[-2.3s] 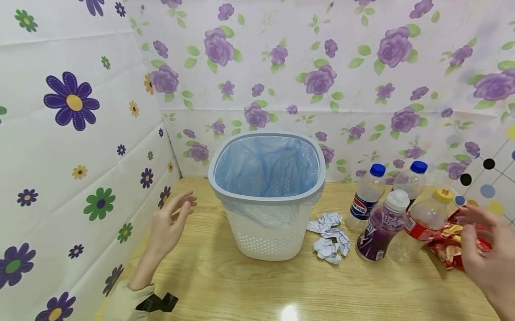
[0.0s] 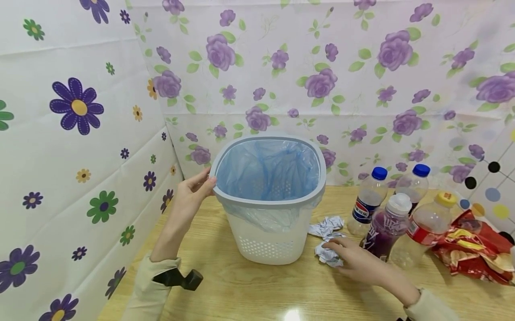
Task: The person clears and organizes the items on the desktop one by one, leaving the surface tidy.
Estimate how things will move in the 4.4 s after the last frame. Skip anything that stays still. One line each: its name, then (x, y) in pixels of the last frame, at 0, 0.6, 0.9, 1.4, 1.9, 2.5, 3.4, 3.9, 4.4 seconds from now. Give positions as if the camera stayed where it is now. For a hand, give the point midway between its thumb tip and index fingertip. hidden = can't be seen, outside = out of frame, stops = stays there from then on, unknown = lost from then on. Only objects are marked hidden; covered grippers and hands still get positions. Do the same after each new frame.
crumpled white paper: (326, 255) (323, 258) (323, 258) (325, 243) (330, 232) (334, 223) (344, 210) (349, 201) (348, 192)
right hand: (324, 254) (318, 255) (319, 256) (324, 245) (327, 235) (332, 223) (342, 211) (348, 203) (350, 194)

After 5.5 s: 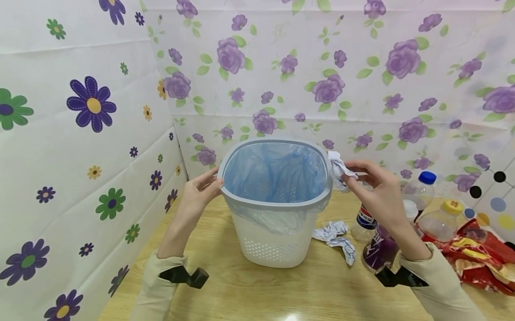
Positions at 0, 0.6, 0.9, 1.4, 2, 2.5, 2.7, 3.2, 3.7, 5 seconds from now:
crumpled white paper: (339, 170) (323, 157) (304, 191) hidden hidden hidden hidden hidden hidden hidden
right hand: (340, 171) (323, 160) (314, 163) (332, 163) (342, 176) (337, 193) (335, 197) (329, 212) (328, 227) (332, 240)

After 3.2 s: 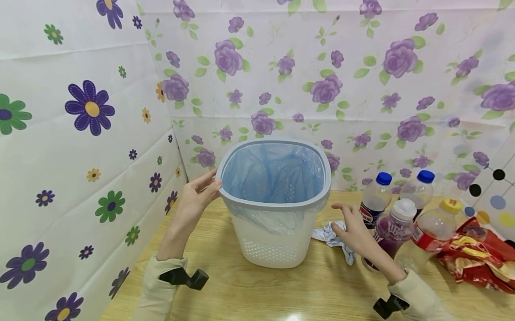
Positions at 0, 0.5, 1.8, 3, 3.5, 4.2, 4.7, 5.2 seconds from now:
crumpled white paper: (346, 249) (346, 249) (337, 247) (336, 226) (339, 215) (344, 206) (350, 199) (355, 192)
right hand: (327, 212) (328, 227) (331, 239) (330, 219) (331, 210) (336, 201) (344, 195) (350, 190)

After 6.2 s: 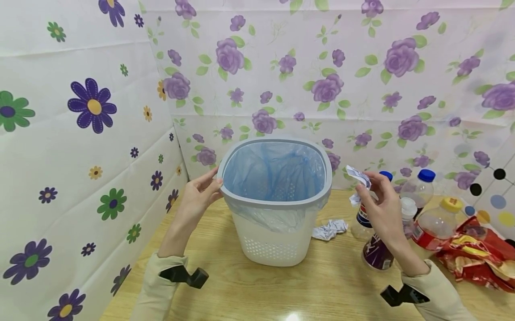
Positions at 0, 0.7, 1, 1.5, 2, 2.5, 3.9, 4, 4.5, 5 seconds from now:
crumpled white paper: (360, 179) (356, 172) (352, 169) (345, 166) (339, 164) (334, 162) (320, 149) (319, 149) (313, 150) (305, 161)
right hand: (355, 179) (351, 168) (348, 165) (343, 163) (336, 160) (331, 158) (317, 146) (316, 145) (307, 147) (297, 158)

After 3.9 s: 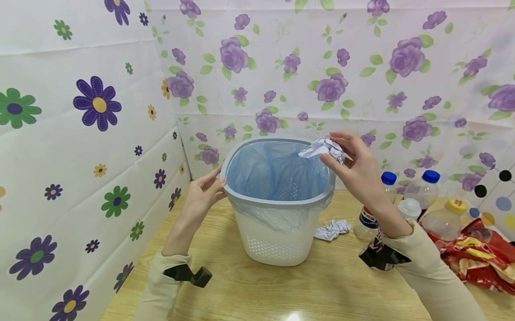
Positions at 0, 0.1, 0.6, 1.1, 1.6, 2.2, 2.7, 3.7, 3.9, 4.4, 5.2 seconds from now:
crumpled white paper: (324, 149) (323, 149) (316, 150) (308, 160) hidden hidden hidden hidden hidden hidden hidden
right hand: (321, 145) (320, 145) (311, 147) (300, 157) (301, 159) (337, 148) (344, 161) (334, 184) (334, 187) (331, 196) (326, 215)

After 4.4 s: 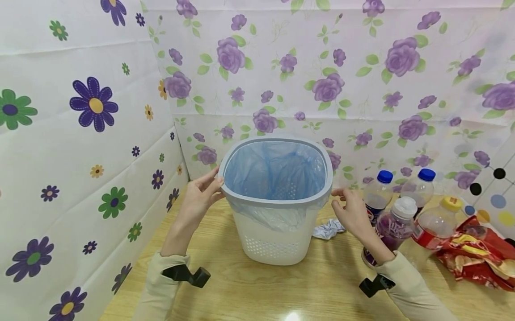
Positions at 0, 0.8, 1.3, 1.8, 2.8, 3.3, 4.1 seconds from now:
small crumpled white paper: (322, 232) (322, 232) (322, 232) (319, 235) (321, 246) (324, 243) (327, 226)
right hand: (329, 195) (323, 214) (316, 228) (313, 235) (317, 247) (319, 244) (321, 225)

